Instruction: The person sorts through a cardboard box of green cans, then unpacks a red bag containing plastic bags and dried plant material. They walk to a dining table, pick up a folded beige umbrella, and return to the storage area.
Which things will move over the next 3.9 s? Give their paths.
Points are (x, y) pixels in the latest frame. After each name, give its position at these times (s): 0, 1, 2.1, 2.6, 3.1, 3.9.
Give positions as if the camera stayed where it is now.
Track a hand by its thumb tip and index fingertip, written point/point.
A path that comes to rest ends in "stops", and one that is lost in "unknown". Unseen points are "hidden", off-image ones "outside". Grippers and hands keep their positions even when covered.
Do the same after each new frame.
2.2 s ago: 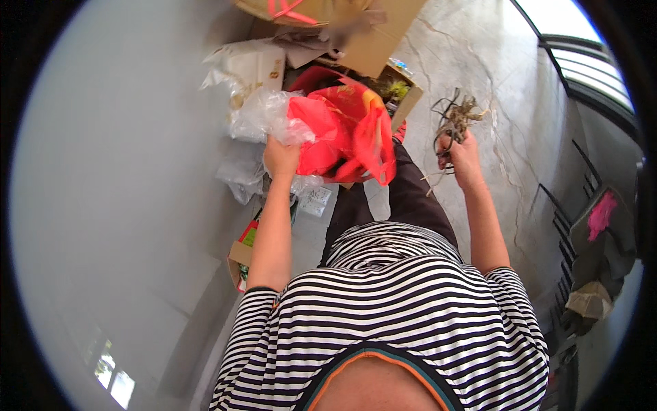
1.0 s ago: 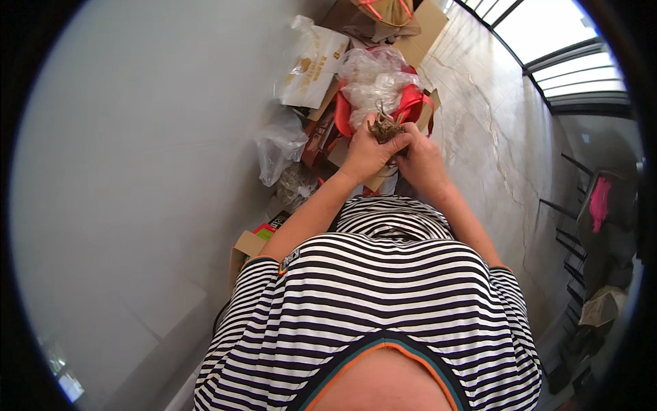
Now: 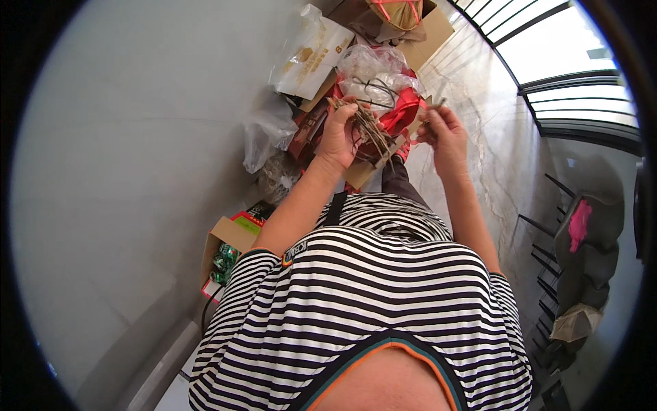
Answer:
bundle of dried plant strips: (364, 123) (366, 124) (234, 123) (267, 111) (304, 111) (219, 166)
left hand: (352, 105)/(358, 100) (365, 111)/(370, 90) (218, 119)/(224, 121) (243, 105)/(251, 96) (279, 98)/(295, 87) (209, 147)/(223, 144)
right hand: (433, 112)/(428, 109) (398, 114)/(395, 114) (499, 99)/(492, 100) (428, 95)/(433, 71) (358, 142)/(346, 125) (474, 136)/(481, 139)

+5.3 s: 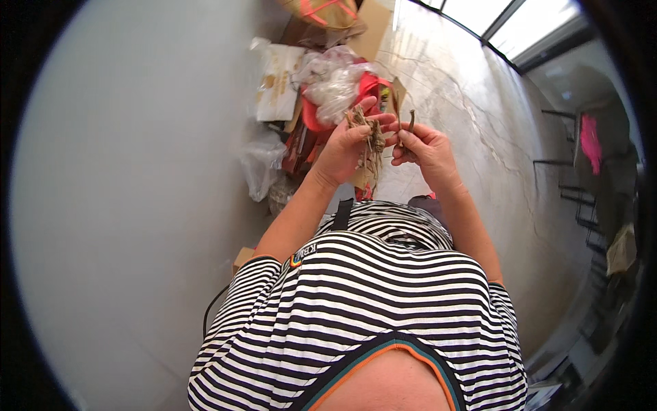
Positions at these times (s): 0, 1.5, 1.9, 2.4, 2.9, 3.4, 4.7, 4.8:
bundle of dried plant strips: (369, 139) (582, 151) (582, 166) (586, 220) (582, 266) (601, 278) (549, 335) (553, 326)
left hand: (368, 127)/(376, 103) (595, 147)/(584, 145) (598, 159)/(584, 155) (592, 224)/(587, 214) (585, 262)/(585, 259) (603, 277)/(600, 275) (574, 309)/(570, 307) (576, 306)/(573, 302)
right hand: (403, 132)/(392, 128) (593, 162)/(587, 157) (592, 180)/(588, 173) (589, 222)/(587, 221) (588, 268)/(586, 261) (605, 275)/(604, 272) (550, 337)/(549, 336) (554, 329)/(552, 328)

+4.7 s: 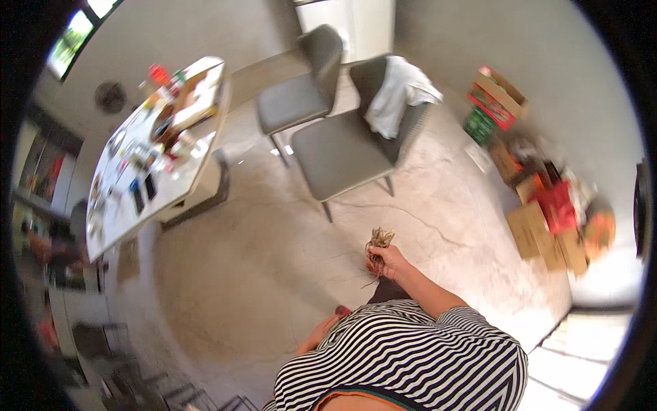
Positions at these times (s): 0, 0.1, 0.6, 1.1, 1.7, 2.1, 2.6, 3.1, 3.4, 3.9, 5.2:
bundle of dried plant strips: (379, 248) (396, 258) (467, 266) (509, 241) (539, 187) (544, 167) (538, 118) (542, 132) (577, 190) (567, 215) hidden
left hand: (338, 322)/(342, 317) (333, 329)/(335, 327) (370, 299)/(369, 293) (436, 249)/(433, 245) (458, 179)/(458, 175) (484, 151)/(484, 156) (485, 134)/(485, 141) (461, 128)/(461, 130) (482, 129)/(481, 133) (524, 140)/(520, 141) (507, 239)/(501, 242)
right hand: (371, 247)/(370, 248) (387, 259)/(386, 257) (463, 262)/(462, 261) (507, 237)/(505, 236) (536, 183)/(535, 182) (542, 164)/(541, 164) (535, 116)/(534, 117) (539, 129)/(538, 130) (573, 186)/(574, 187) (563, 210)/(564, 214) (518, 200)/(515, 198)

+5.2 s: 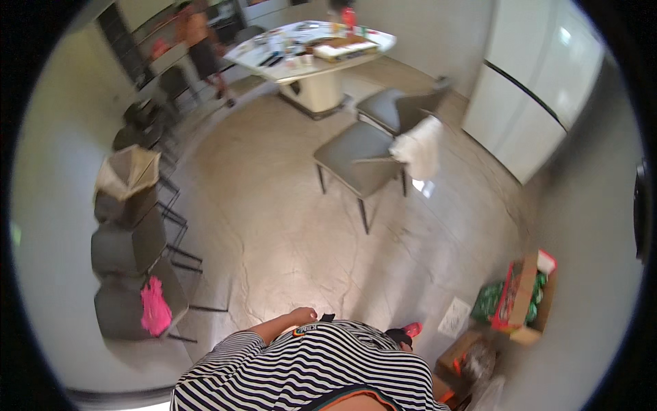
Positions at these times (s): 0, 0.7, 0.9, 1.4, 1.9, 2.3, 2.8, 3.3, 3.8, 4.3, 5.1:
beige umbrella-style mesh food cover: (128, 171) (128, 171) (128, 171) (128, 171) (128, 171) (128, 171) (128, 171) (128, 171) (128, 171) (122, 174) (136, 112)
left hand: (316, 321)/(315, 318) (273, 299)/(275, 300) (264, 295)/(266, 297) (229, 282)/(232, 283) (214, 260)/(216, 261) (190, 229)/(192, 233) (158, 221)/(160, 224) (150, 191)/(152, 194) (120, 172)/(118, 174) (103, 175)/(97, 176) (125, 109)/(124, 110)
right hand: (395, 352)/(399, 350) (381, 260)/(383, 262) (373, 250)/(375, 249) (297, 219)/(301, 221) (270, 203)/(272, 204) (236, 166)/(237, 167) (203, 174)/(205, 176) (195, 163)/(197, 164) (191, 146)/(192, 148) (180, 148)/(182, 149) (187, 115)/(187, 116)

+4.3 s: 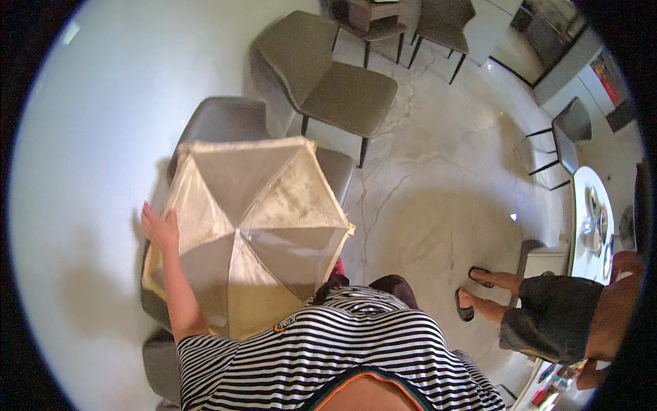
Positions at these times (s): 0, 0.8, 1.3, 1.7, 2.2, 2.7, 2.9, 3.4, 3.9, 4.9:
beige umbrella-style mesh food cover: (244, 234) (393, 119) (434, 126) (443, 77) (458, 52) (451, 19) (445, 11) (441, 14) (409, 16) (409, 16)
left hand: (169, 213)/(146, 205) (433, 45)/(425, 37) (469, 37)/(468, 31) (464, 4)/(462, 1) outside outside outside outside (481, 38)/(483, 40) (535, 77)/(535, 79)
right hand: (416, 314)/(416, 311) (482, 203)/(480, 205) (492, 144)/(490, 151) (506, 100)/(503, 101) (509, 74)/(507, 77) (494, 36)/(493, 38) (486, 27)/(485, 29) (498, 70)/(499, 74) (496, 102)/(495, 106) (553, 68)/(549, 69)

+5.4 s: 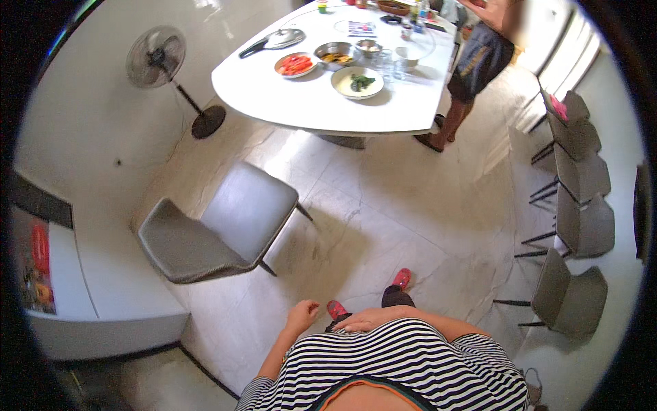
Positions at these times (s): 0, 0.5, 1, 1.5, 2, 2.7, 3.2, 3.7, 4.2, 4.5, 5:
left hand: (317, 311)/(316, 306) (407, 265)/(405, 262) (463, 219)/(461, 219) (518, 142)/(514, 144) (553, 112)/(550, 118) (548, 94)/(549, 97) (535, 74)/(535, 76) (531, 47)/(530, 50) (513, 29)/(513, 31) (506, 22)/(506, 23) (502, 16)/(501, 17)
right hand: (347, 331)/(336, 332) (467, 241)/(460, 235) (528, 215)/(523, 210) (538, 146)/(534, 140) (555, 125)/(550, 121) (553, 96)/(550, 93) (548, 83)/(545, 82) (535, 53)/(533, 54) (517, 33)/(515, 35) (509, 25)/(508, 27) (505, 19)/(504, 19)

